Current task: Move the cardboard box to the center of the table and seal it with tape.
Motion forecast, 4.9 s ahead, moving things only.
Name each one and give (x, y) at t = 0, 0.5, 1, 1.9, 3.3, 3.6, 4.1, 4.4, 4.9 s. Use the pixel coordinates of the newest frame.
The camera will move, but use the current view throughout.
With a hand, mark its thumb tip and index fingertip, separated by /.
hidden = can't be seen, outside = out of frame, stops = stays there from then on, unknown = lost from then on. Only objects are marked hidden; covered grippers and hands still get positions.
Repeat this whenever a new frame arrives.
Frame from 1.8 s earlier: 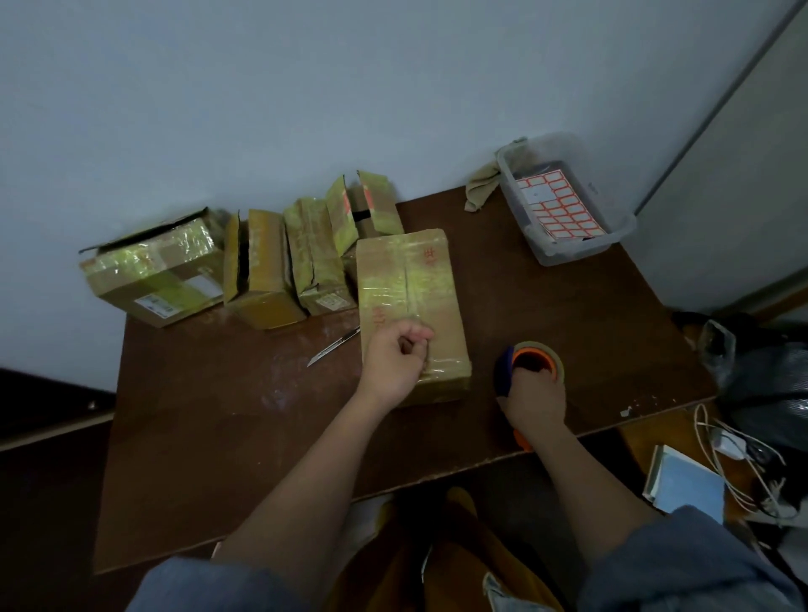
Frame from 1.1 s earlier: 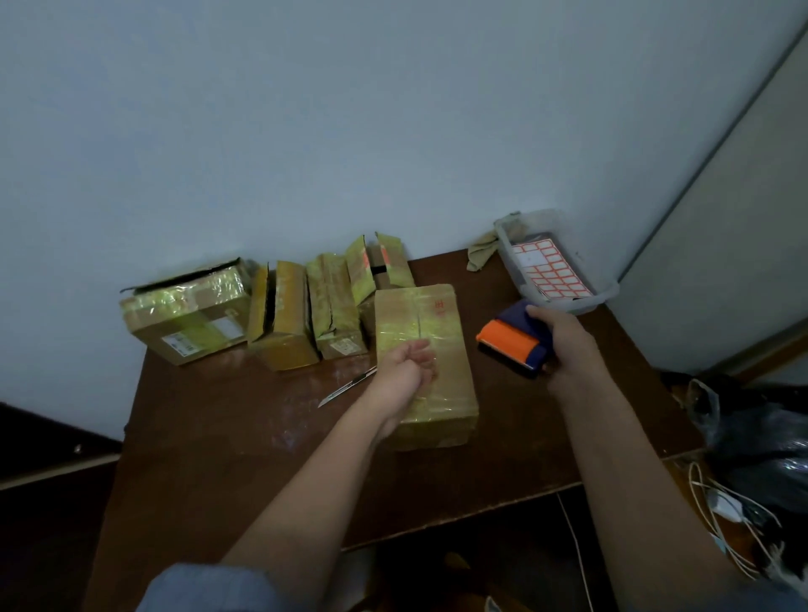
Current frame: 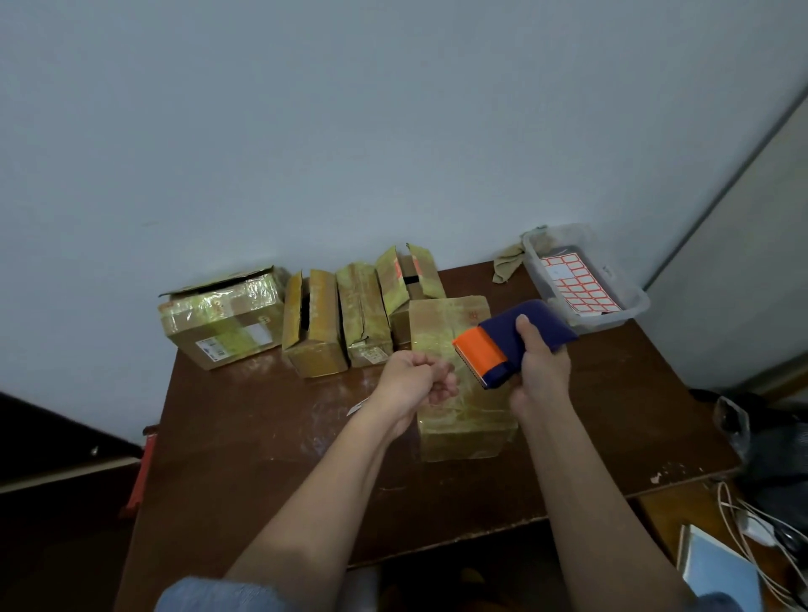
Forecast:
blue and orange tape dispenser: (511, 341) (528, 347) (532, 337) (550, 367) (569, 414) (569, 417) (564, 415) (572, 410) (568, 407)
left hand: (447, 368)/(454, 371) (454, 370)/(462, 373) (450, 355)/(461, 364) (414, 382)/(419, 401) (409, 410)/(413, 430) (406, 414)/(410, 435) (402, 415)/(408, 432) (412, 410)/(409, 430) (411, 413)/(410, 432)
right hand: (514, 320)/(530, 322) (540, 326)/(545, 330) (508, 331)/(541, 322) (516, 362)/(591, 352) (537, 408)/(611, 401) (537, 409)/(613, 403) (534, 405)/(602, 397) (537, 403)/(613, 394) (534, 404)/(602, 385)

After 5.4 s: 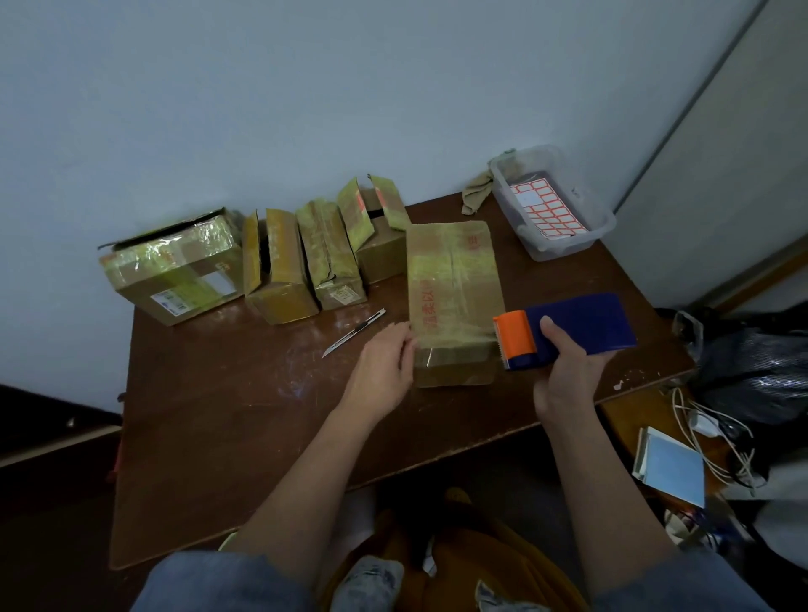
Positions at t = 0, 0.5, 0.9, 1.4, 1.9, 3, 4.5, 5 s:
closed cardboard box with red print: (454, 300) (464, 304) (466, 305) (467, 304) (467, 304) (467, 304) (467, 293) (474, 292)
blue and orange tape dispenser: (563, 331) (581, 336) (584, 324) (590, 339) (588, 331) (578, 332) (572, 344) (626, 340)
left hand: (415, 338)/(416, 348) (442, 339)/(441, 334) (439, 335)/(438, 340) (422, 335)/(422, 352) (420, 345)/(424, 364) (415, 340)/(416, 357) (493, 324)/(482, 291) (509, 332)/(480, 294)
right hand: (540, 320)/(599, 313) (556, 326)/(614, 316) (566, 316)/(599, 296) (568, 329)/(614, 316) (553, 329)/(614, 306) (547, 329)/(608, 309) (560, 330)/(586, 323) (602, 329)/(644, 325)

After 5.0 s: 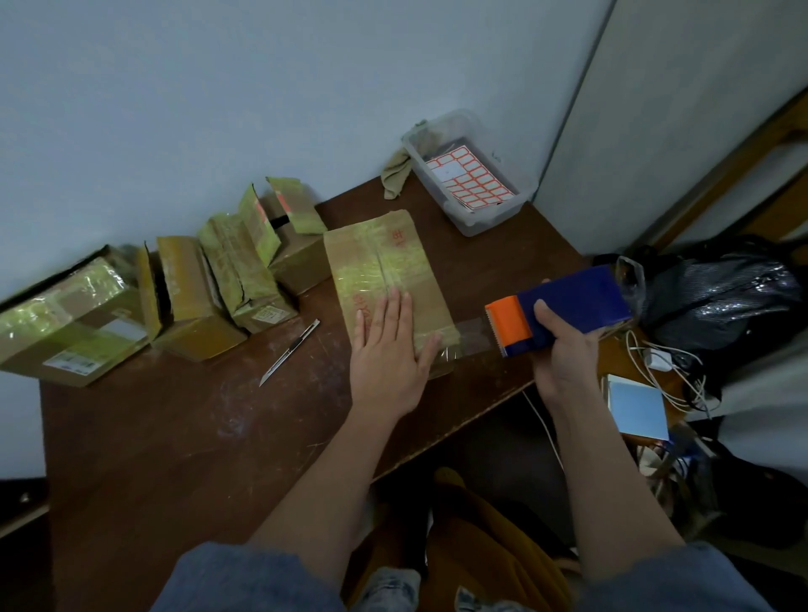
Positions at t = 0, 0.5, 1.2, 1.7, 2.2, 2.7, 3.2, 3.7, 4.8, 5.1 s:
closed cardboard box with red print: (391, 294) (392, 292) (391, 291) (387, 292) (396, 299) (388, 294) (389, 296) (359, 301) stops
blue and orange tape dispenser: (558, 310) (538, 308) (521, 321) (499, 330) (499, 330) (500, 337) stops
left hand: (434, 330)/(402, 292) (436, 332)/(402, 291) (437, 331)/(401, 291) (419, 326)/(392, 287) (354, 341)/(339, 308) (380, 333)/(374, 337) (369, 336)/(374, 337) (314, 337)/(307, 325) (359, 375)/(339, 343) (353, 380)/(334, 340)
right hand: (529, 307)/(573, 292) (502, 309)/(570, 292) (499, 351)/(515, 302) (495, 354)/(484, 342) (490, 319)/(481, 303) (395, 333)/(438, 311) (440, 317)/(444, 308) (450, 316)/(446, 306) (379, 358)/(399, 301) (405, 359)/(407, 304)

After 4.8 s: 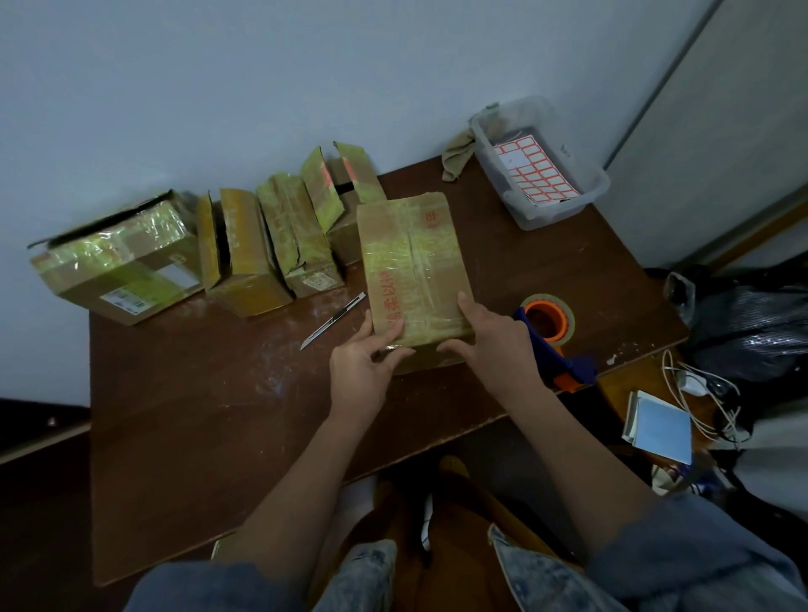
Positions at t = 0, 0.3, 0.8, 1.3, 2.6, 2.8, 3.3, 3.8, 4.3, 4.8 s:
closed cardboard box with red print: (415, 279) (418, 280) (414, 276) (415, 269) (406, 278) (406, 283) (433, 305) (432, 325) (422, 324) (431, 305)
left hand: (412, 354)/(396, 319) (405, 357)/(393, 315) (372, 289)/(359, 274) (373, 308)/(360, 285) (372, 297)/(370, 303) (368, 302)/(372, 310) (401, 302)/(342, 287) (341, 300)/(313, 292) (348, 304)/(344, 313) (358, 300)/(332, 269)
right hand: (435, 340)/(460, 285) (459, 345)/(469, 290) (480, 262)/(461, 265) (481, 295)/(469, 280) (442, 282)/(452, 283) (448, 282)/(449, 296) (500, 276)/(517, 273) (484, 258)/(515, 252) (450, 284)/(480, 248) (479, 288)/(519, 292)

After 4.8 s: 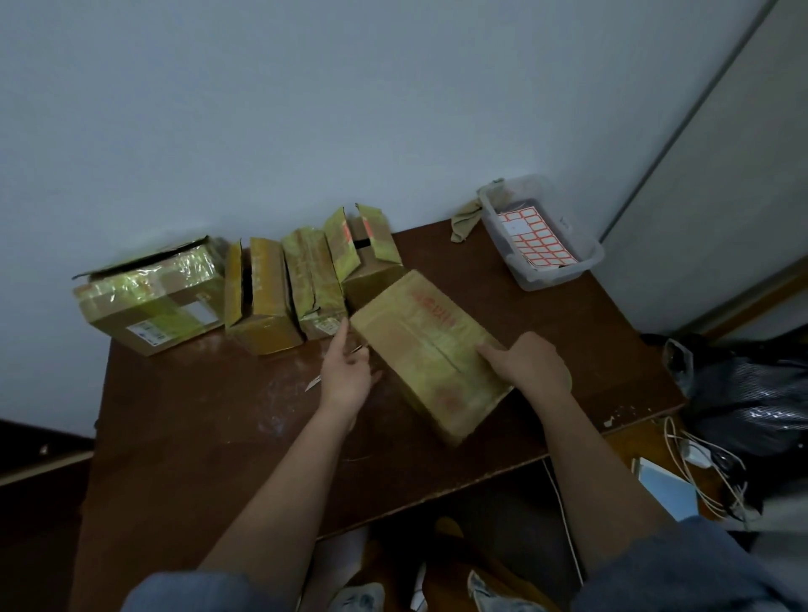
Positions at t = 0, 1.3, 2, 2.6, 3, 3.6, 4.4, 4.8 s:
closed cardboard box with red print: (434, 355) (431, 334) stops
blue and orange tape dispenser: hidden (542, 384) (540, 384) (553, 339) (521, 337) (502, 338) (498, 341) (515, 346)
left hand: (366, 346)/(345, 316) (446, 373)/(452, 352) (448, 372)/(455, 353) (439, 354)/(449, 339) (461, 352)/(469, 346) (451, 346)/(466, 348) (445, 358)/(442, 351) (437, 367)/(432, 356)
right hand: (479, 342)/(517, 348) (517, 399)/(534, 389) (521, 397)/(535, 407) (566, 314)/(557, 318) (553, 319)/(517, 320) (528, 323)/(498, 325) (494, 330)/(499, 322) (510, 332)/(524, 322)

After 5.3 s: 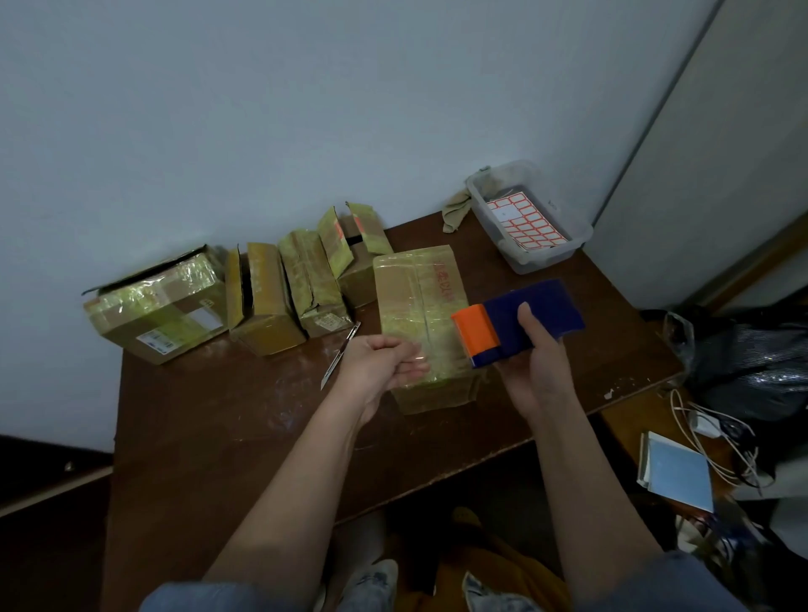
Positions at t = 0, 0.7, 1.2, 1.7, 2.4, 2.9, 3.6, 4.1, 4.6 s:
blue and orange tape dispenser: (518, 323) (528, 333) (551, 337) (541, 355) (576, 348) (574, 350) (565, 354) (550, 362) (546, 367)
left hand: (420, 350)/(419, 347) (401, 328)/(405, 337) (383, 341)/(387, 354) (376, 368)/(377, 382) (367, 368)/(371, 384) (364, 373)/(368, 384) (364, 374)/(367, 385) (377, 375)/(378, 385) (386, 366)/(389, 369)
right hand: (516, 308)/(525, 298) (520, 304)/(529, 306) (534, 318)/(549, 308) (524, 340)/(544, 324) (554, 332)/(585, 321) (553, 336)/(587, 325) (544, 338)/(576, 329) (532, 345)/(558, 343) (532, 348)/(548, 346)

